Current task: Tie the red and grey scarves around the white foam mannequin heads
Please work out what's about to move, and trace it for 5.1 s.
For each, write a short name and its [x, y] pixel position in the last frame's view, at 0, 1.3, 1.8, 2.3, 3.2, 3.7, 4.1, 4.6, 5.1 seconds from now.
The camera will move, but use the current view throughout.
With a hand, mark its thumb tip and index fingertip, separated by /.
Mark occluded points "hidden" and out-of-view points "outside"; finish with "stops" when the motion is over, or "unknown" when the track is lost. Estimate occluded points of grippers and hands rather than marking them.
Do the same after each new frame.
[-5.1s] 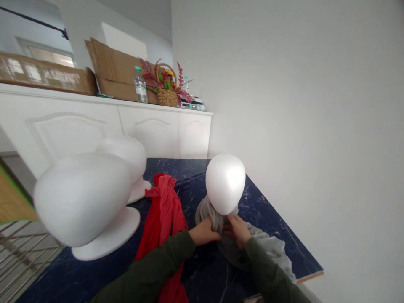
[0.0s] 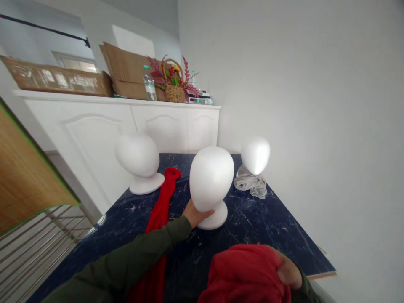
white foam mannequin head: [211, 185] [200, 196] stops
coral red scarf: [246, 274] [215, 265] [191, 265] [227, 144] [233, 219] [203, 243] [204, 253] [193, 237] [200, 234]
left hand: [213, 210]/[206, 193] [139, 295]/[178, 269] unknown
right hand: [275, 279]/[261, 274] [242, 241]/[234, 239] [274, 278]/[279, 279] [246, 147]/[241, 145] [233, 212]/[235, 206] [214, 227]/[212, 225] [206, 237]/[200, 235] [176, 261]/[184, 240] [209, 232]/[211, 234]

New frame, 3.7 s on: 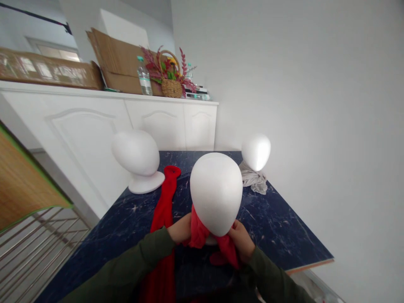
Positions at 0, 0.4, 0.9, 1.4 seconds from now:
coral red scarf: [211, 239] [213, 250] [201, 234] [207, 231]
left hand: [209, 227]/[216, 214] [208, 228]/[213, 221] [209, 224]/[219, 225] [210, 226]/[214, 221]
right hand: [222, 224]/[219, 221] [214, 233]/[208, 232] [186, 259]/[191, 238] [215, 228]/[217, 230]

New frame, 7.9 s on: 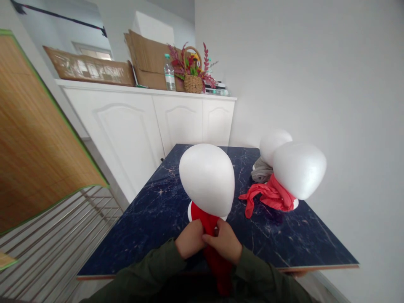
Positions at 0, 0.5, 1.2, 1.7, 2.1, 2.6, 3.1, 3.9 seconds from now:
white foam mannequin head: [207, 183] [207, 183] [226, 179] [333, 217] [324, 213] stops
deep red scarf: [208, 227] [201, 216] [211, 220] [290, 241] stops
right hand: [204, 238]/[204, 228] [235, 214]/[234, 213] [239, 216]/[232, 204] [321, 253]/[313, 245] [320, 264]/[317, 245] [233, 254]/[231, 254] [204, 200]/[203, 206] [205, 198]/[203, 207]

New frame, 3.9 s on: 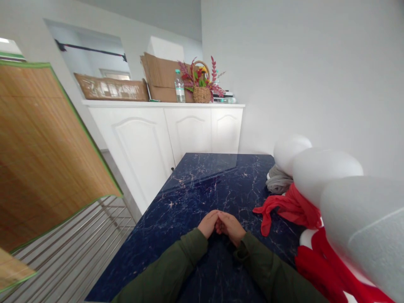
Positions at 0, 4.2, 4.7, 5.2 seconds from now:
white foam mannequin head: [365, 236] [365, 236] [365, 236] [239, 187]
deep red scarf: [325, 269] [197, 210] [197, 220] [203, 242]
right hand: [218, 213]/[217, 222] [195, 224]/[201, 204] [233, 279]/[220, 268] [249, 233]/[254, 213]

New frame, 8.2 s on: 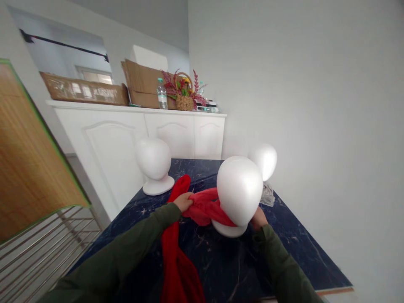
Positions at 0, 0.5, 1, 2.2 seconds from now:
white foam mannequin head: [239, 194] [239, 194] [239, 194] [153, 187]
coral red scarf: [207, 208] [246, 160] [197, 212] [179, 259]
left hand: [192, 205]/[199, 204] [199, 151]/[200, 156] unknown
right hand: [245, 205]/[242, 205] [264, 165]/[257, 169] [214, 250]/[202, 217] [222, 237]/[216, 214]

